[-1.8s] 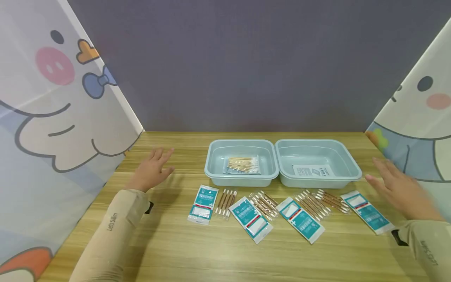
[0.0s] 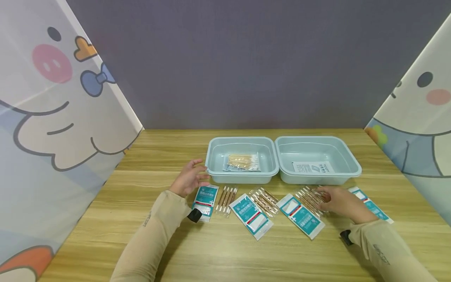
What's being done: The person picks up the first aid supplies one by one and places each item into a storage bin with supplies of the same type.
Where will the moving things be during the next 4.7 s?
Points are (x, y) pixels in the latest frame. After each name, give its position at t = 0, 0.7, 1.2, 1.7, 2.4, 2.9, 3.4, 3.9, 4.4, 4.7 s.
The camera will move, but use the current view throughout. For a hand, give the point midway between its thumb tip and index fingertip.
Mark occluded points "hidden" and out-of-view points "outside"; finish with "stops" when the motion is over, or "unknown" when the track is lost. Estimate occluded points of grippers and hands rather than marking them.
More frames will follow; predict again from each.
clear pack of brown cotton swabs: (311, 201) (310, 202) (309, 202) (309, 203) (297, 196) (282, 180) (272, 165) (263, 159) (254, 157) (244, 152)
right hand: (320, 203) (317, 206) (314, 208) (320, 212) (303, 198) (290, 182) (282, 166) (270, 158) (260, 155) (250, 148)

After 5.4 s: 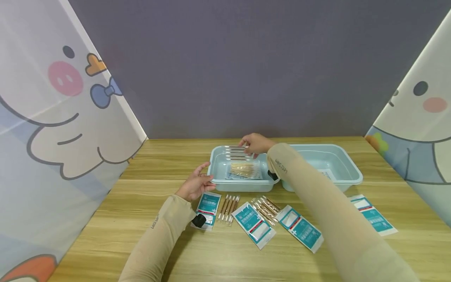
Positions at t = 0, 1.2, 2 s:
clear pack of brown cotton swabs: (237, 154) (244, 166) (245, 171)
right hand: (242, 151) (251, 159) (259, 163)

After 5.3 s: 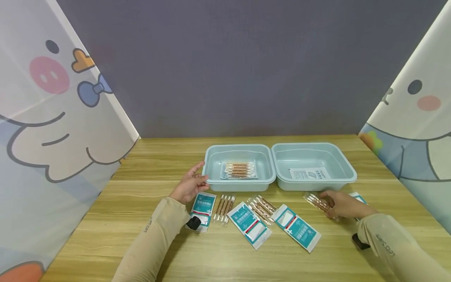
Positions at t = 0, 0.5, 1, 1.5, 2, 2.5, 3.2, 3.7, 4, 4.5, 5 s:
narrow clear pack of brown cotton swabs: (320, 204) (320, 204) (320, 203) (321, 204) (316, 205) (302, 202) (278, 180) (261, 167) (246, 157) (237, 153) (233, 150)
right hand: (328, 211) (327, 211) (330, 211) (328, 209) (326, 212) (310, 207) (284, 184) (266, 167) (252, 159) (242, 154) (238, 150)

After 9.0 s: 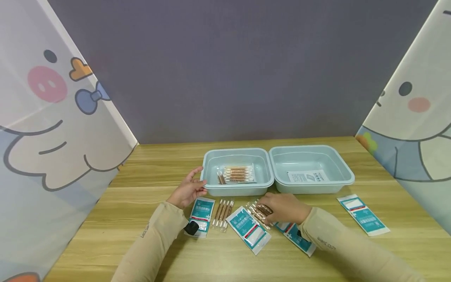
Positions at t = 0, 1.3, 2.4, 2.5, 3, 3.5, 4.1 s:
clear pack of brown cotton swabs: (260, 215) (260, 216) (258, 215) (258, 215) (259, 215) (257, 209) (244, 191)
right hand: (261, 219) (261, 219) (261, 218) (261, 219) (258, 214) (257, 209) (243, 189)

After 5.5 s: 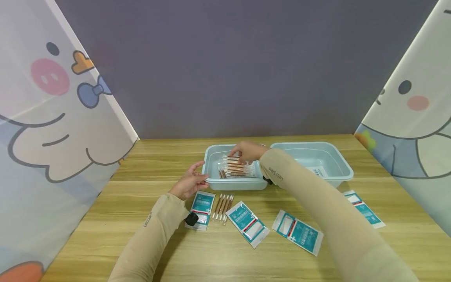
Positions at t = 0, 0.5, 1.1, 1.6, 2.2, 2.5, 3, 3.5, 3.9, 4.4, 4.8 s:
right hand: (233, 162) (236, 163) (238, 163) (241, 157) (242, 157) (243, 157) (245, 157) (259, 154) (249, 169) (231, 204) (224, 211)

